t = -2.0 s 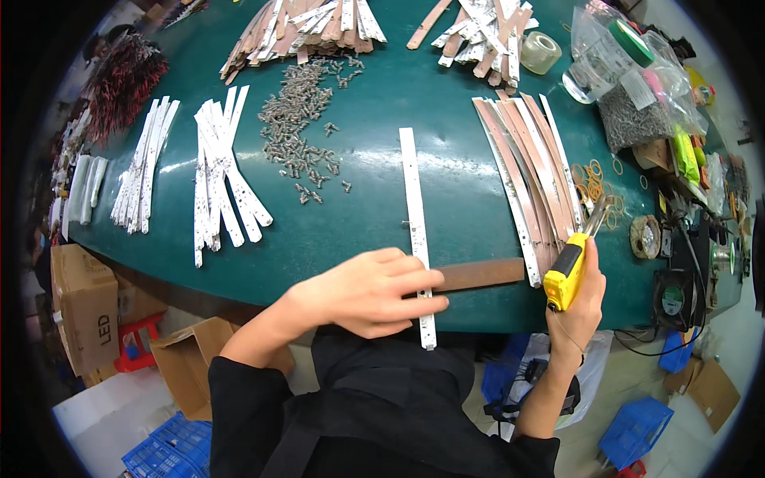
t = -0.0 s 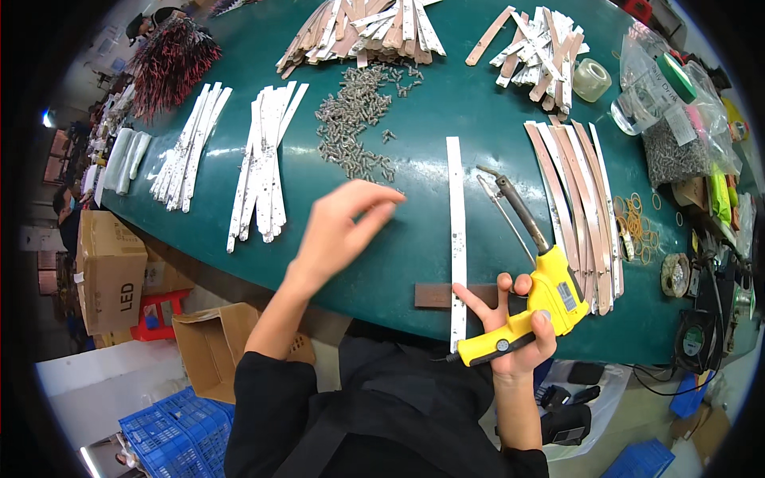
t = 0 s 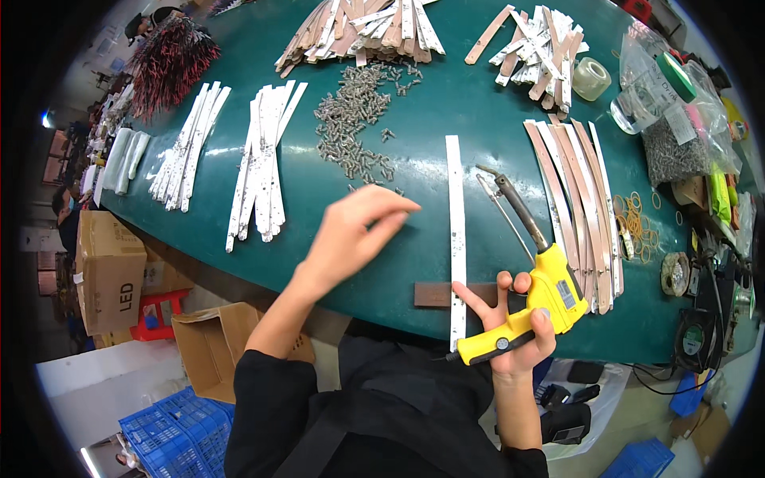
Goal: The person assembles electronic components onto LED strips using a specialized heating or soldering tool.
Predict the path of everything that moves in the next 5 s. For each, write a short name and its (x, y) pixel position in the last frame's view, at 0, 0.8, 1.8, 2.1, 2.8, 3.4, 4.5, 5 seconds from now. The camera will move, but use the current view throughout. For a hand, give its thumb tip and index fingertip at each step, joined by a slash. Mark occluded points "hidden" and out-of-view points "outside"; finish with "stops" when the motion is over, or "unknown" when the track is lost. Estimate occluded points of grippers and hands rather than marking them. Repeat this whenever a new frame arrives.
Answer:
yellow soldering gun: (550, 284) (551, 281) (552, 295) (545, 327) (535, 318) (586, 334) (588, 300) (601, 302)
white LED strip: (458, 239) (456, 235) (459, 245) (459, 251) stops
small capacitor: (420, 209) hidden hidden (447, 236) (449, 238) (449, 237) hidden (447, 233)
left hand: (394, 213)/(403, 202) (443, 231)/(447, 226) (443, 242)/(448, 237) (441, 242)/(447, 231) (441, 242)/(443, 234) (443, 241)/(446, 234) (437, 262)/(450, 251) (446, 320)/(470, 322)
right hand: (535, 315)/(534, 266) (532, 313)/(531, 264) (533, 328)/(529, 283) (511, 359)/(545, 294) (505, 349)/(533, 286) (549, 367)/(587, 302) (575, 316)/(614, 282) (581, 313)/(630, 285)

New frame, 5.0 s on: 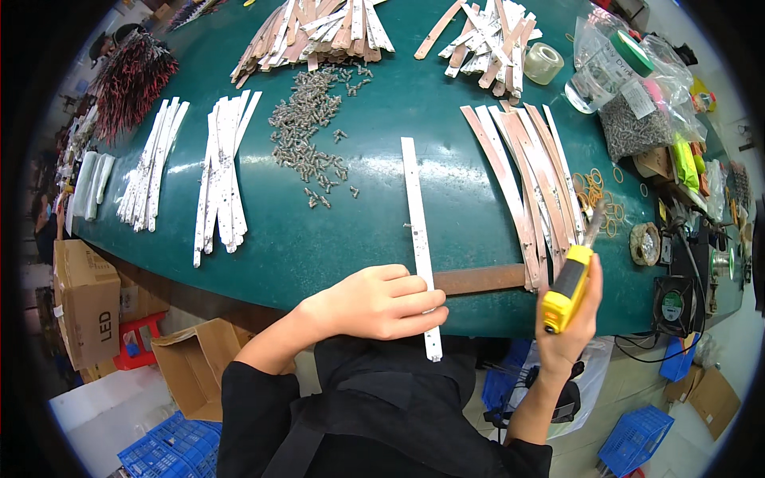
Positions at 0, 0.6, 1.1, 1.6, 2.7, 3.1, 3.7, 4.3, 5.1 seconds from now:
yellow soldering gun: (570, 278) (552, 283) (609, 291) (604, 321) (585, 296) (556, 267) (550, 261) (530, 259) (534, 275)
white LED strip: (421, 245) (227, 178) (239, 180) stops
white LED strip: hidden (516, 194) (533, 199) (510, 195) (432, 212) (410, 213) stops
left hand: (414, 311)/(438, 311) (237, 221)/(256, 200) (447, 281)/(462, 267) (522, 216)/(524, 221) (430, 259)/(443, 229) (414, 258)/(424, 230) (364, 208)/(365, 193) (366, 205)/(366, 197) (394, 233)/(396, 224)
right hand: (552, 291)/(598, 259) (536, 290)/(578, 260) (579, 292)/(627, 275) (566, 317)/(626, 298) (564, 320)/(570, 274) (553, 297)/(536, 271) (537, 288)/(530, 250) (519, 294)/(500, 257) (514, 309)/(503, 269)

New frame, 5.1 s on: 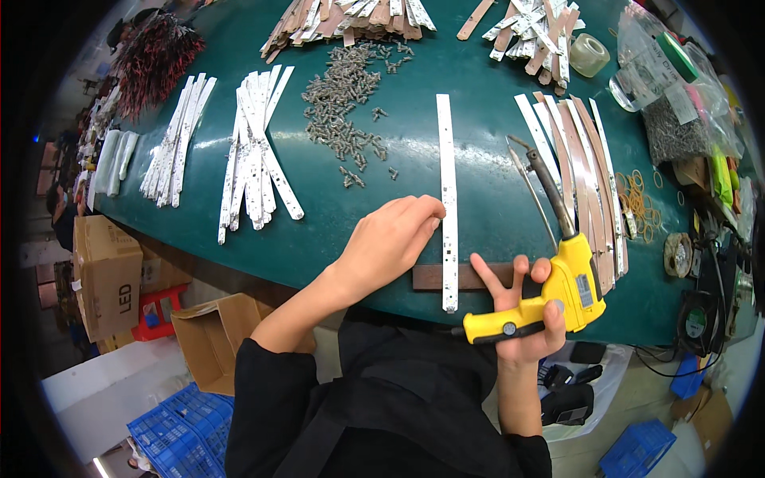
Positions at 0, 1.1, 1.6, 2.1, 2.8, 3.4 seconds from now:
yellow soldering gun: (575, 277) (558, 256) (561, 259) (562, 261) (584, 276) (608, 297)
white LED strip: (449, 200) (448, 213) (448, 213) (451, 214) (467, 216) (468, 229)
left hand: (433, 219)/(435, 211) (434, 201)/(435, 193) (433, 201)/(436, 193) (431, 203)/(436, 197) (449, 252)/(462, 233) (448, 292)/(463, 279)
right hand: (551, 311)/(544, 267) (541, 291)/(534, 237) (542, 296)/(538, 240) (542, 297)/(539, 240) (565, 309)/(560, 259) (590, 337)/(594, 277)

